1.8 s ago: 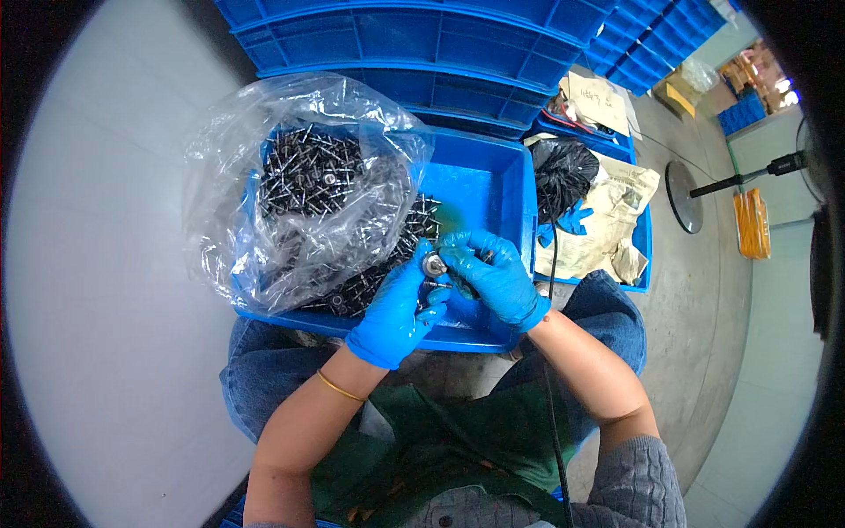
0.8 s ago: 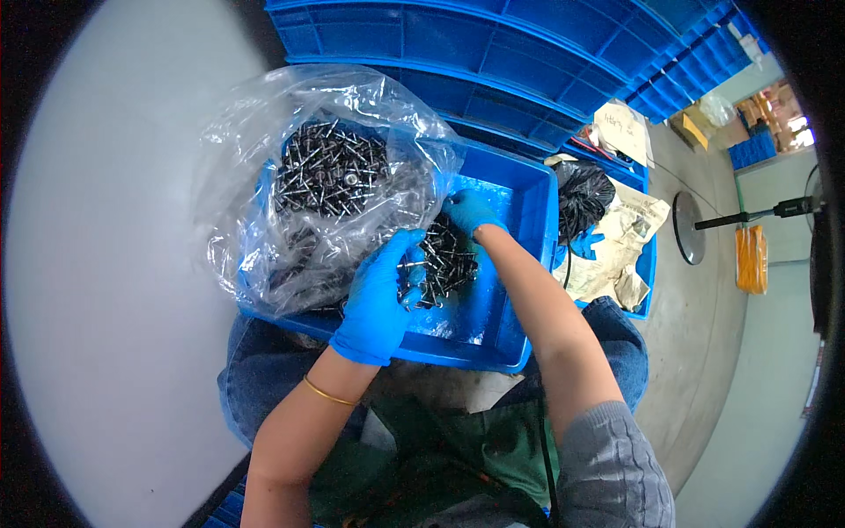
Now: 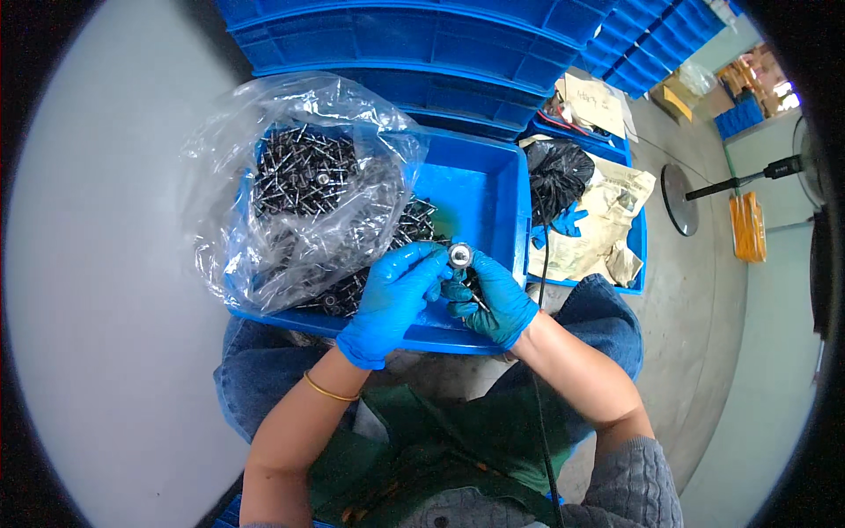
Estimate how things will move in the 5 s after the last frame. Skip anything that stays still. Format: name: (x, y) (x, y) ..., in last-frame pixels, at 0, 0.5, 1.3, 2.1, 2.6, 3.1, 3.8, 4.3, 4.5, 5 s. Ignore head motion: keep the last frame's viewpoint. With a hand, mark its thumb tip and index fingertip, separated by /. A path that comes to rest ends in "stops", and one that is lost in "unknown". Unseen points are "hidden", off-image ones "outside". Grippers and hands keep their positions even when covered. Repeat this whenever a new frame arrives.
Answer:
handful of dark metal pins: (474, 290) (460, 291) hidden (474, 288) (474, 290) (471, 271) (473, 269) (474, 267) (473, 285) (488, 242)
metal pin with round disc: (459, 255) (440, 250) (432, 249) (439, 241) (439, 243) (448, 243) hidden hidden hidden hidden
left hand: (444, 261)/(451, 258) (449, 264)/(445, 249) (425, 261)/(432, 242) (431, 261)/(434, 239) (423, 251)/(436, 237) (429, 261)/(438, 240) (373, 228)/(387, 215) (428, 241)/(436, 235) (435, 248)/(442, 248) (415, 244)/(416, 231)
right hand: (460, 240)/(449, 260) (453, 247)/(445, 263) (443, 252)/(436, 245) (448, 252)/(444, 232) (450, 255)/(448, 231) (464, 231)/(445, 229) (425, 204)/(427, 202) (459, 231)/(445, 246) (462, 247)/(445, 261) (496, 199)/(466, 202)

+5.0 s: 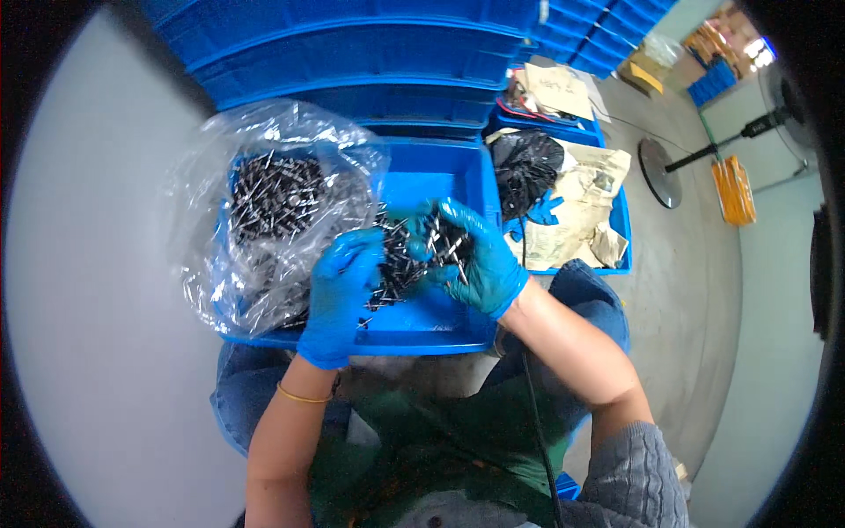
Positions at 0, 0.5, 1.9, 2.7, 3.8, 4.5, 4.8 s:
handful of dark metal pins: (448, 243) (605, 308) hidden hidden hidden hidden hidden
handful of metal pins with discs: hidden hidden (287, 252) hidden hidden (359, 278) (316, 261)
left hand: (380, 253)/(381, 241) (335, 259)/(342, 251) (277, 222)/(290, 200) (393, 252)/(403, 243) (405, 263)/(411, 251) (357, 239)/(374, 236) (304, 227)/(318, 212)
right hand: (451, 200)/(421, 206) (615, 288)/(608, 288) (416, 234)/(406, 225) (428, 238)/(417, 254) (428, 246)/(429, 264) (410, 213)/(406, 224) (405, 222)/(400, 219)

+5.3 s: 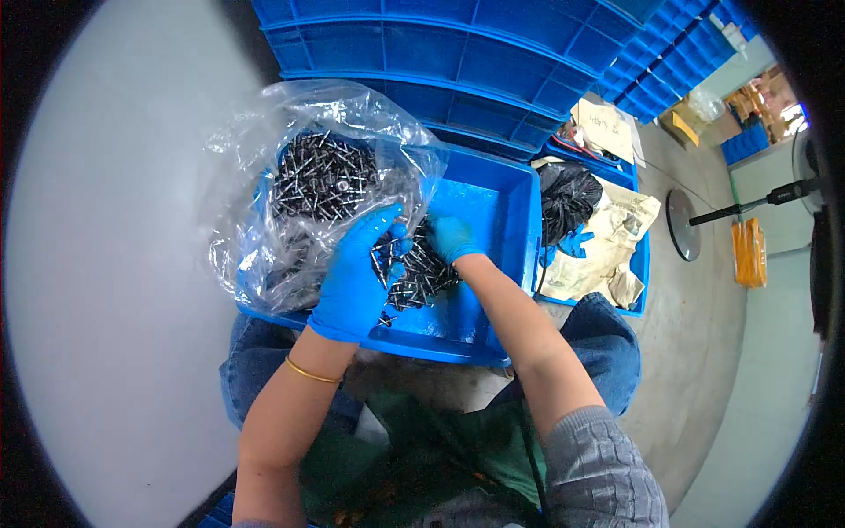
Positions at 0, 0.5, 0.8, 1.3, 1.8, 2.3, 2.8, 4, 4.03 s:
handful of metal pins with discs: (387, 257) (429, 283) (435, 287) (431, 292) (431, 291) (432, 296) (406, 272) (436, 298) (436, 298)
metal pin with round disc: hidden (463, 253) (457, 256) (453, 253) (445, 268) (448, 272) (410, 245) hidden hidden
left hand: (397, 242)/(404, 214) (438, 260)/(451, 243) (444, 261)/(451, 243) (435, 260)/(445, 251) (440, 271)/(458, 259) (444, 273)/(465, 260) (406, 242)/(421, 248) (443, 268)/(459, 254) (443, 267)/(459, 253)
right hand: (436, 227)/(433, 224) (466, 265)/(463, 243) (457, 266)/(451, 247) (463, 262)/(461, 242) (465, 269)/(449, 257) (464, 262)/(451, 266) (472, 226)/(466, 217) (468, 275)/(464, 254) (468, 275)/(465, 253)

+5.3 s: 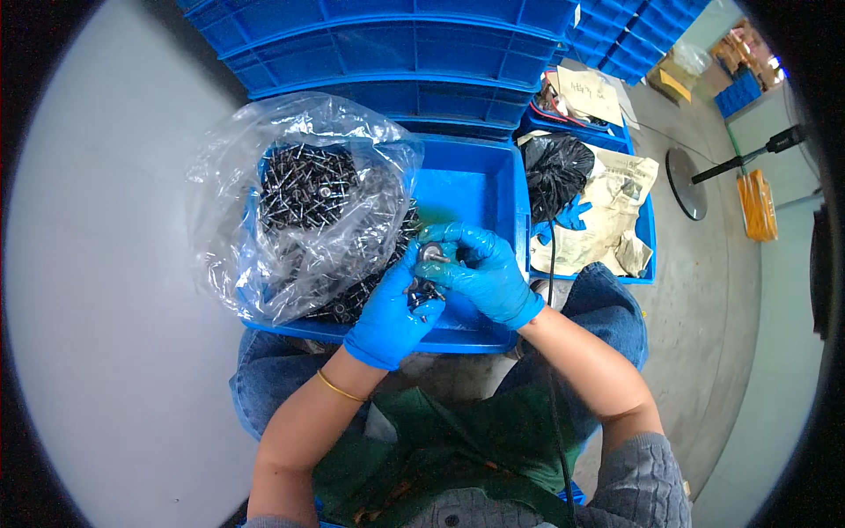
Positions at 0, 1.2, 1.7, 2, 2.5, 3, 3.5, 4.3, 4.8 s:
handful of metal pins with discs: (421, 290) (416, 293) (417, 293) (408, 282) (381, 271) (426, 288) hidden hidden hidden
metal pin with round disc: hidden hidden hidden hidden hidden (444, 251) (441, 268) (436, 256) (437, 259)
left hand: (416, 262)/(438, 247) (431, 281)/(442, 260) (436, 288)/(442, 257) (398, 245)/(419, 242) (391, 263)/(393, 229) (427, 255)/(438, 243) (432, 264)/(434, 248) (427, 261)/(423, 234) (424, 254)/(424, 232)
right hand: (427, 270)/(424, 240) (439, 274)/(422, 246) (437, 276)/(420, 245) (459, 206)/(445, 210) (458, 233)/(457, 232) (459, 242)/(441, 246) (448, 251)/(424, 252) (436, 271)/(424, 242) (441, 272)/(425, 256)

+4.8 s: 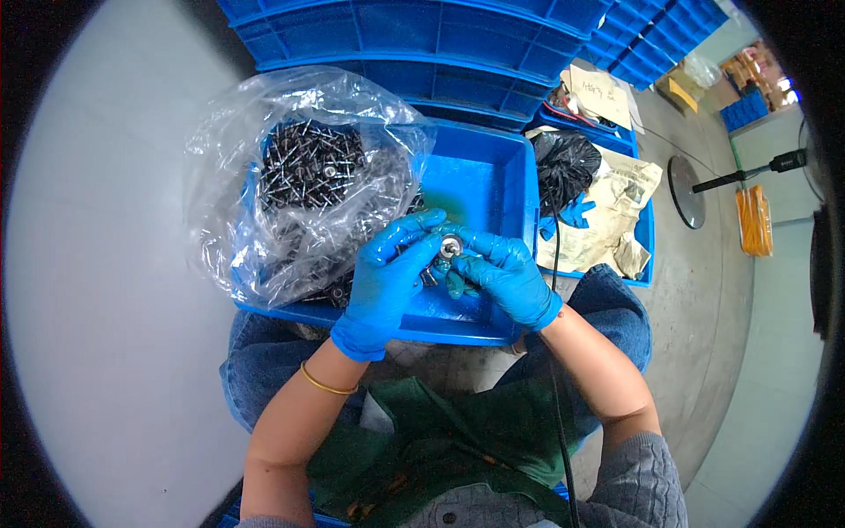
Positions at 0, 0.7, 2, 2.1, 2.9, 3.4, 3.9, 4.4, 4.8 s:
metal pin with round disc: hidden hidden (462, 250) (462, 250) (450, 244) (450, 260) (451, 264) (451, 258) (444, 251)
left hand: (437, 241)/(438, 217) (417, 241)/(419, 212) (438, 249)/(451, 239) (441, 249)/(452, 240) (449, 288)/(454, 241) (451, 308)/(459, 255) (452, 310)/(462, 259) (460, 305)/(470, 261) (453, 286)/(459, 250)
right hand: (455, 261)/(438, 242) (460, 227)/(447, 213) (463, 265)/(454, 242) (463, 264)/(453, 242) (456, 255)/(456, 234) (462, 249)/(450, 249) (458, 252)/(449, 256) (463, 249)/(451, 249) (455, 258)/(438, 236)

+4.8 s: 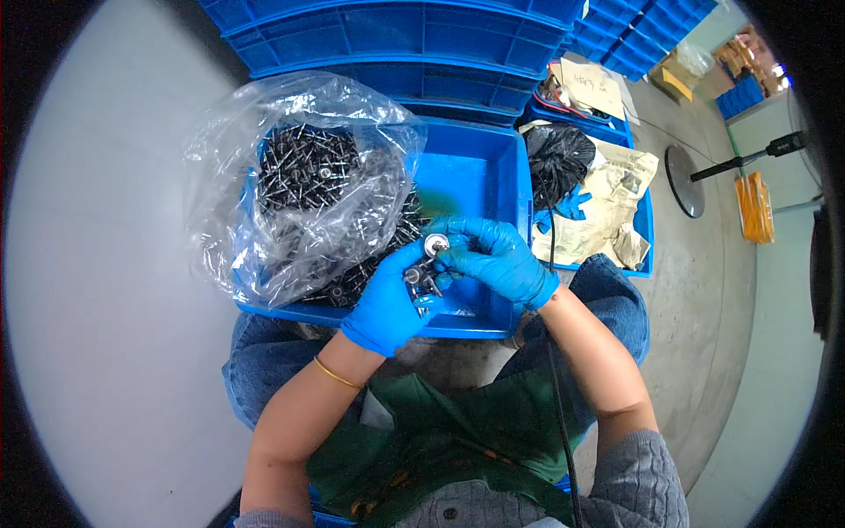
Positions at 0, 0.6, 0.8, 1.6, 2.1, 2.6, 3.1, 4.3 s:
handful of metal pins with discs: (420, 279) (402, 262) (373, 245) (404, 268) (422, 281) stops
metal pin with round disc: (436, 244) (411, 240) hidden hidden hidden hidden hidden hidden
left hand: (446, 279)/(450, 243) (394, 230)/(407, 236) (357, 214)/(373, 217) (406, 246)/(408, 229) (425, 245)/(436, 236) (426, 246)/(434, 240) (436, 261)/(444, 237) (448, 285)/(450, 237)
right hand: (446, 251)/(429, 231) (473, 198)/(478, 196) (457, 217)/(455, 211) (443, 250)/(440, 232) (449, 269)/(444, 238) (446, 270)/(451, 243) (435, 252)/(425, 230) (451, 254)/(433, 234)

